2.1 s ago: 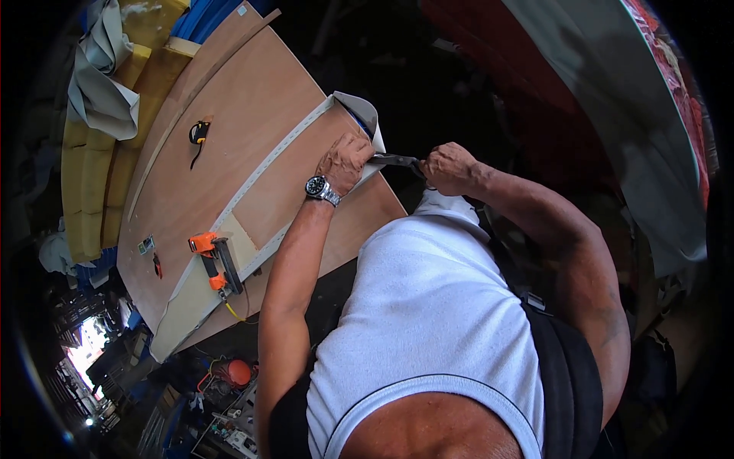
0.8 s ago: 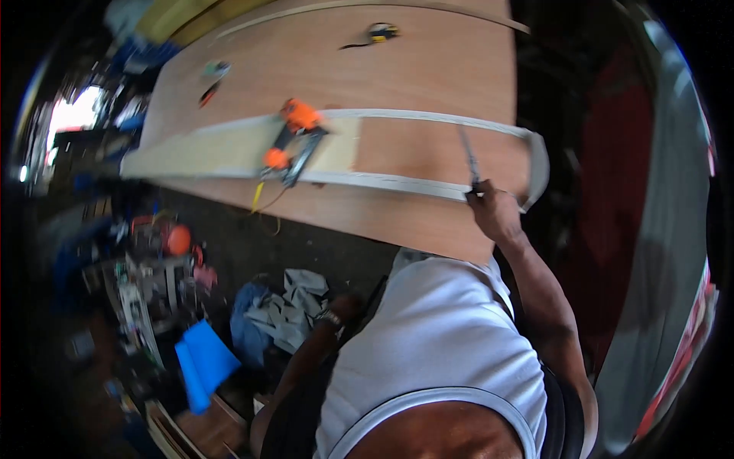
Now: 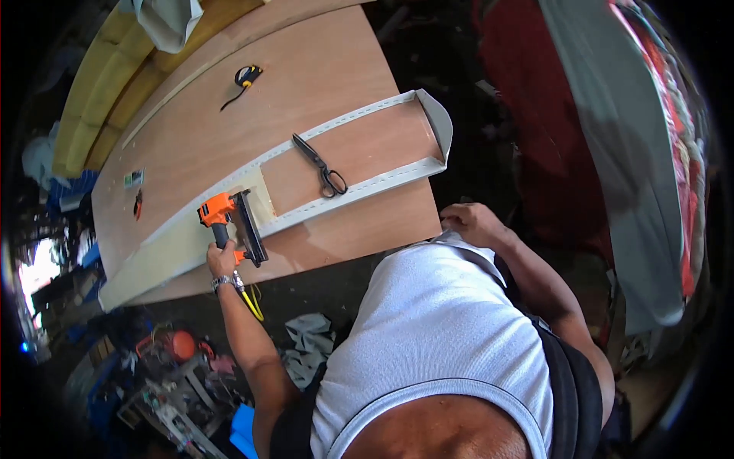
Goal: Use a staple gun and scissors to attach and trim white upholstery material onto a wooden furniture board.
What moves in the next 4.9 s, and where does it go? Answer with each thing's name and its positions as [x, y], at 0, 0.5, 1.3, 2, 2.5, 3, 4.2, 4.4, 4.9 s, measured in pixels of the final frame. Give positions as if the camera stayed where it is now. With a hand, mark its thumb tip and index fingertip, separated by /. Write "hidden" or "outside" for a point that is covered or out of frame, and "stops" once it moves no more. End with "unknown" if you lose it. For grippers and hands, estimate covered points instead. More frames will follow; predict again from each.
orange pneumatic staple gun: [231, 227] [417, 229] [526, 81] [426, 22] [329, 66] stops
white upholstery material: [437, 129] [437, 129] [437, 129] [437, 129] [437, 129] [437, 129] [419, 120] [416, 115] [416, 129]
left hand: [232, 240]/[223, 244] [427, 255]/[405, 263] [541, 117]/[525, 103] [441, 187]/[437, 187] [471, 176]/[473, 178] [410, 212]/[412, 216] [391, 113]/[385, 131] [382, 105]/[380, 127] [373, 112]/[371, 132]
right hand: [448, 223]/[445, 214] [508, 213]/[498, 210] [521, 82]/[518, 91] [448, 42]/[429, 23] [347, 71]/[331, 71] [405, 82]/[407, 83] [426, 162]/[429, 166] [423, 166]/[422, 165] [427, 137]/[416, 137]

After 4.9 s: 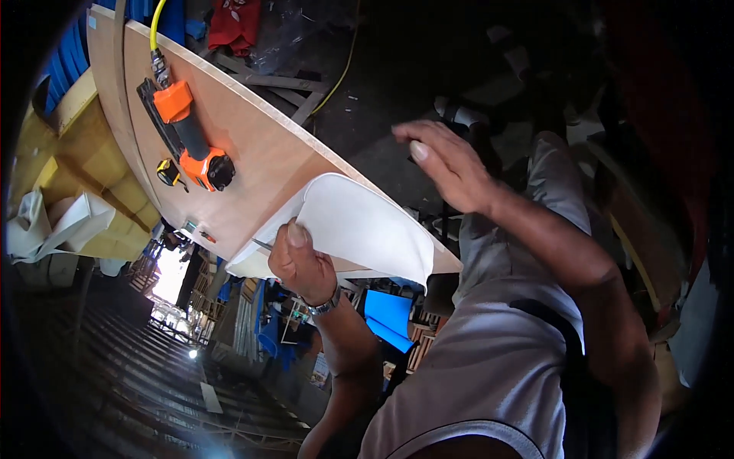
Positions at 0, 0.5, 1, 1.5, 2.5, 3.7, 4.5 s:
orange pneumatic staple gun: [187, 135] [187, 135] [187, 135] [187, 135] [187, 135] [414, 334] [369, 291]
white upholstery material: [365, 227] [336, 229] [345, 226] [364, 218] [391, 215] [412, 195] [411, 202]
left hand: [287, 226]/[309, 243] [297, 221]/[313, 227] [320, 211]/[318, 222] [332, 199]/[323, 207] [341, 192]/[334, 210] [322, 188]/[319, 164] [312, 206]/[320, 169]
right hand: [412, 156]/[398, 137] [354, 283]/[331, 189] [367, 275]/[337, 179] [383, 264]/[363, 198] [346, 178]/[335, 159] [453, 335]/[455, 310] [390, 305]/[409, 286]

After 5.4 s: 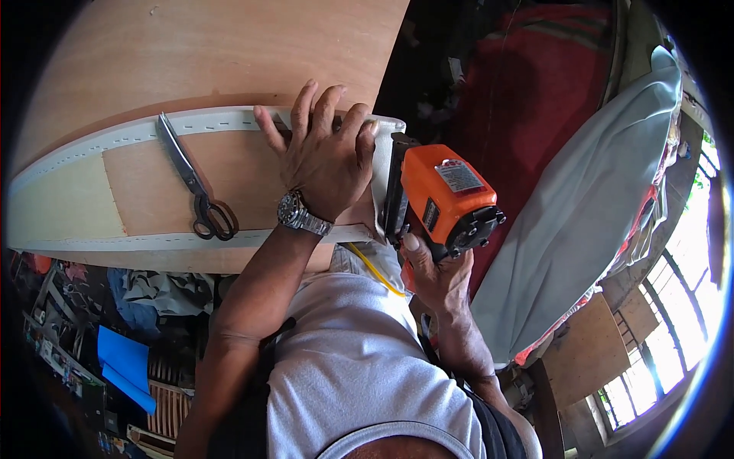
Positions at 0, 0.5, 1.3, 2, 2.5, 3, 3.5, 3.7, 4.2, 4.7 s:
orange pneumatic staple gun: [442, 201] [437, 193] [429, 187] [255, 8] [280, 6] stops
white upholstery material: [382, 178] [380, 179] [377, 173] [369, 164] [369, 164] [358, 161] [351, 157] [340, 147] [332, 152] [331, 158]
left hand: [376, 130]/[359, 114] [375, 128]/[360, 112] [355, 125]/[348, 90] [268, 290]/[264, 272] [213, 259]/[229, 255] [375, 216]/[326, 235] [377, 196]/[335, 222] [374, 204]/[339, 220] [356, 224]/[339, 236] [329, 218]/[310, 229]
right hand: [401, 239]/[412, 226] [400, 230]/[409, 219] [397, 229]/[410, 217] [278, 16]/outside [449, 176]/[441, 183] [378, 234]/[370, 230] [316, 243]/[297, 242] [306, 226]/[285, 227] [302, 219]/[282, 223] [357, 210]/[339, 200]

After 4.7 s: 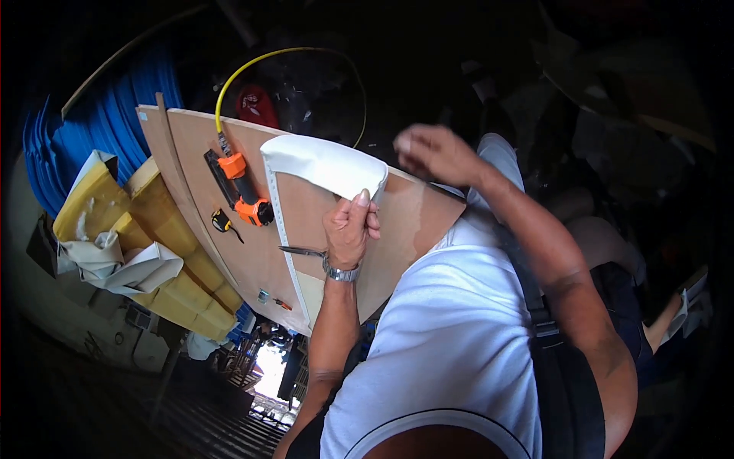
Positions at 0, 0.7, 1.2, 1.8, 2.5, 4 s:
white upholstery material: [327, 165] [330, 170] [328, 160] [328, 151] [337, 146] [341, 138]
left hand: [361, 194]/[374, 207] [367, 199]/[377, 214] [367, 192]/[380, 204] [371, 183]/[379, 201] [374, 180]/[381, 198] [380, 175]/[392, 187]
right hand: [401, 144]/[395, 151] [317, 146]/[316, 142] [399, 178]/[383, 166] [395, 180]/[384, 175] [394, 179]/[403, 173] [387, 166]/[410, 156]

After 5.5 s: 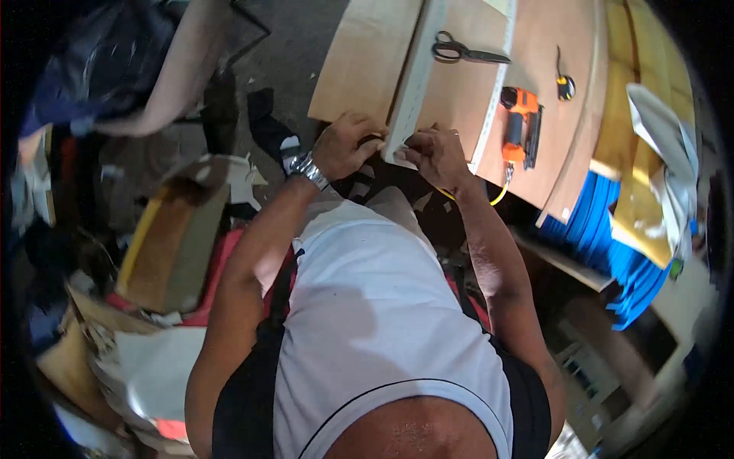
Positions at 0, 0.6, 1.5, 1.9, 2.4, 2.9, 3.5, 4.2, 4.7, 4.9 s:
orange pneumatic staple gun: [521, 124] [521, 124] [513, 109] [535, 166] [438, 185] [439, 183] [433, 181] [439, 175] stops
white upholstery material: [411, 157] [421, 159] [423, 161] [422, 158] [399, 152] [398, 152] [401, 148] [393, 146] stops
left hand: [383, 147]/[384, 135] [395, 152]/[387, 142] [379, 143]/[387, 136] [382, 140]/[387, 128] [392, 140]/[390, 123] [396, 136]/[392, 128] [399, 135]/[395, 126] [394, 124]/[396, 121] [317, 153]/[322, 144] [300, 161]/[307, 153]
right hand: [401, 154]/[405, 147] [400, 143]/[400, 136] [495, 118]/[513, 112] [523, 183]/[526, 170] [423, 217]/[429, 201] [426, 213]/[429, 202] [428, 213]/[431, 197] [440, 207]/[441, 190] [432, 202]/[437, 191] [432, 196]/[436, 188]

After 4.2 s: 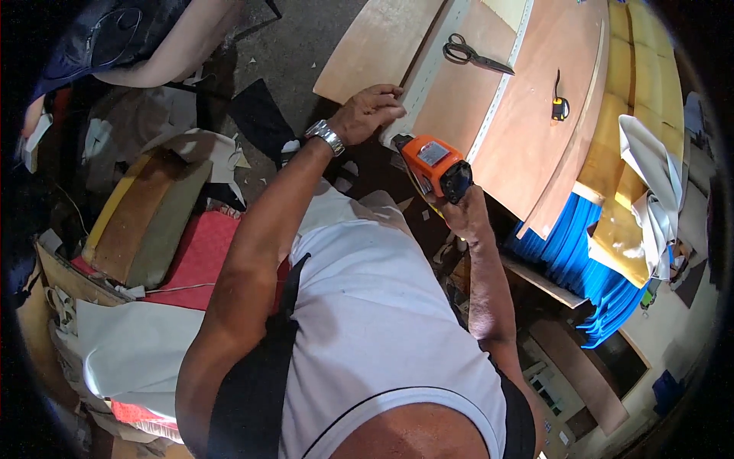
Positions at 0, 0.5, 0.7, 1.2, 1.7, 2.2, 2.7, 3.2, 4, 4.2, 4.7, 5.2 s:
orange pneumatic staple gun: [432, 169] [433, 165] [433, 165] [421, 237] [415, 268] [334, 254] [314, 259] [319, 251] [368, 263] [393, 254] [457, 209] [461, 200]
white upholstery material: [392, 134] [391, 137] [391, 137] [425, 155] [415, 130] [423, 107] [426, 99] [426, 108] [423, 116] [427, 130] [434, 150] [436, 156]
left hand: [396, 113]/[398, 111] [314, 132]/[320, 124] [295, 137]/[303, 132] [389, 151]/[394, 118] [411, 129]/[414, 118] [440, 113]/[436, 102] [455, 113]/[442, 94] [458, 124]/[443, 103] [444, 130]/[436, 114] [446, 139]/[431, 123] [446, 148]/[434, 139] [449, 150]/[437, 142]
right hand: [430, 200]/[434, 184] [425, 193]/[430, 184] [424, 188]/[428, 181] [403, 246]/[406, 244] [392, 251]/[382, 250] [312, 228]/[306, 228] [287, 239]/[286, 239] [288, 235]/[286, 237] [335, 252]/[340, 251] [351, 254]/[370, 254] [421, 214]/[427, 213] [431, 200]/[432, 204]

